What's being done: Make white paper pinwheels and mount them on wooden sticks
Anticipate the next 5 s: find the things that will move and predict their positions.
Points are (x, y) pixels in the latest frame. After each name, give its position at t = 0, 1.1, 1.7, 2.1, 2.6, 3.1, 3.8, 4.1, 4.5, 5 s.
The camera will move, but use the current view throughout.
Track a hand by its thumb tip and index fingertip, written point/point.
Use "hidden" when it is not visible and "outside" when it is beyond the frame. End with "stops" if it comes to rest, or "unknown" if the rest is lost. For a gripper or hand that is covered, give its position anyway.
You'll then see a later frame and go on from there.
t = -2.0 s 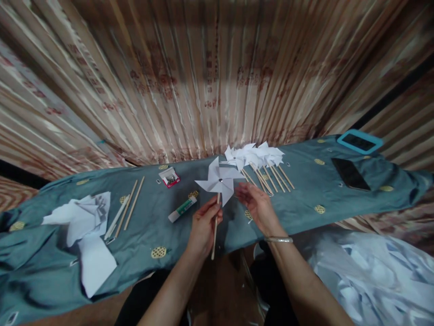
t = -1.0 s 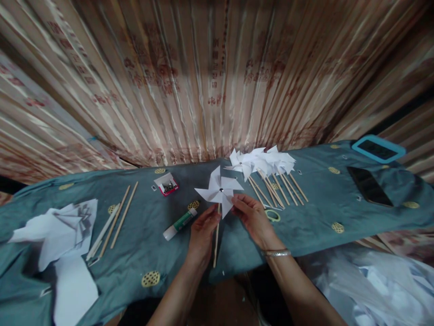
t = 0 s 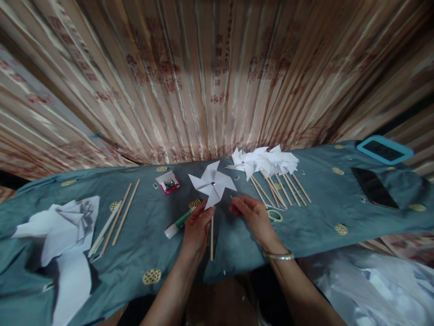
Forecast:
white paper pinwheel on a wooden stick: (213, 185) (221, 186) (228, 188) stops
left hand: (218, 208)/(211, 201) (222, 217)/(218, 211) (226, 218)/(221, 213) stops
right hand: (232, 199)/(232, 208) (250, 187)/(248, 191) (245, 186)/(245, 190) (241, 188)/(241, 193) (237, 189)/(238, 195) (238, 188)/(239, 197) (239, 187)/(239, 195) (238, 188)/(239, 197) (237, 189)/(238, 200) (235, 191)/(236, 203)

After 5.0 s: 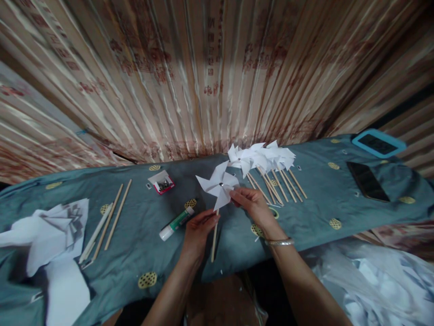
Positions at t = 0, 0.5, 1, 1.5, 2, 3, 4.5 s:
right hand: (230, 192)/(232, 203) (242, 184)/(240, 197) (250, 179)/(248, 183) (244, 182)/(242, 183) (243, 185)/(241, 187) (240, 189)/(241, 194) (231, 198)/(233, 206)

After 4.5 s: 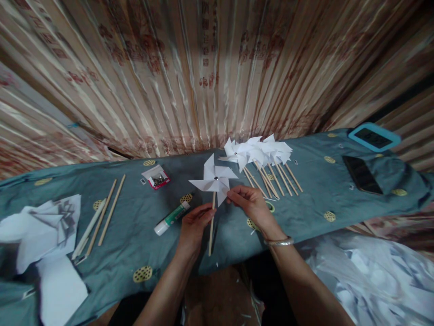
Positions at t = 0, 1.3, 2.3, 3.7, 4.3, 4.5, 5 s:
right hand: (226, 192)/(228, 200) (224, 194)/(224, 204) (246, 177)/(244, 179) (228, 193)/(229, 203) (222, 199)/(226, 208) (230, 193)/(229, 204) (253, 179)/(252, 179)

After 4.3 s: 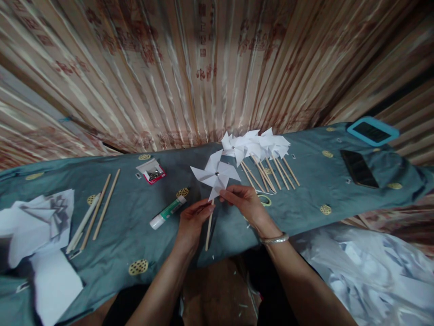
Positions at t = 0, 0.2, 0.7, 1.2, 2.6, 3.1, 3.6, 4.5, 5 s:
right hand: (217, 192)/(221, 202) (225, 186)/(225, 197) (249, 172)/(248, 172) (241, 176)/(240, 178) (230, 186)/(232, 193) (226, 190)/(229, 196) (223, 193)/(226, 200) (219, 196)/(222, 201) (251, 173)/(250, 176)

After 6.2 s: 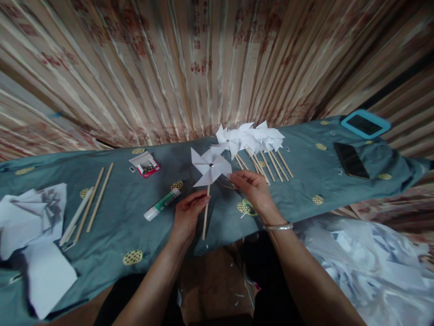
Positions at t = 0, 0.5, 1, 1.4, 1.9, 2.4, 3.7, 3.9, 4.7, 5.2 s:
white paper pinwheel on a wooden stick: (211, 167) (209, 166) (210, 166) (211, 166) (210, 165) (189, 157) (228, 130) (226, 133) (223, 140) (223, 140)
left hand: (213, 197)/(208, 191) (212, 196)/(207, 191) (212, 196)/(208, 191) (212, 197)/(209, 192) (211, 195)/(206, 190) (200, 191)/(193, 185) (189, 213)/(188, 203) (182, 218)/(183, 210) (172, 219)/(175, 218) (174, 219)/(176, 218)
right hand: (229, 175)/(230, 180) (220, 182)/(224, 189) (214, 186)/(220, 193) (212, 187)/(217, 195) (207, 190)/(210, 196) (198, 216)/(201, 219) (243, 171)/(244, 175) stops

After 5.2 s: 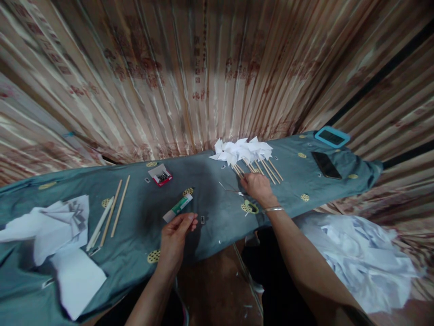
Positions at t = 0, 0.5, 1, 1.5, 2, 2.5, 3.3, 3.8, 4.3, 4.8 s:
green and white glue stick: (178, 208) (178, 208) (178, 208) (178, 208) (178, 208) (178, 208) (178, 208) (169, 201) (170, 204) (170, 204)
left hand: (196, 213)/(194, 216) (196, 214)/(196, 216) (193, 215)/(193, 217) (189, 216)/(189, 217) (184, 217)/(183, 219) (170, 217)/(172, 217) (176, 215)/(176, 206) (166, 209)/(166, 200) (162, 209)/(159, 202) (141, 214)/(141, 207)
right hand: (242, 179)/(245, 183) (242, 181)/(247, 185) (243, 179)/(248, 183) (239, 181)/(243, 185) (222, 193)/(225, 196) (220, 197)/(223, 200) (219, 198)/(222, 202) stops

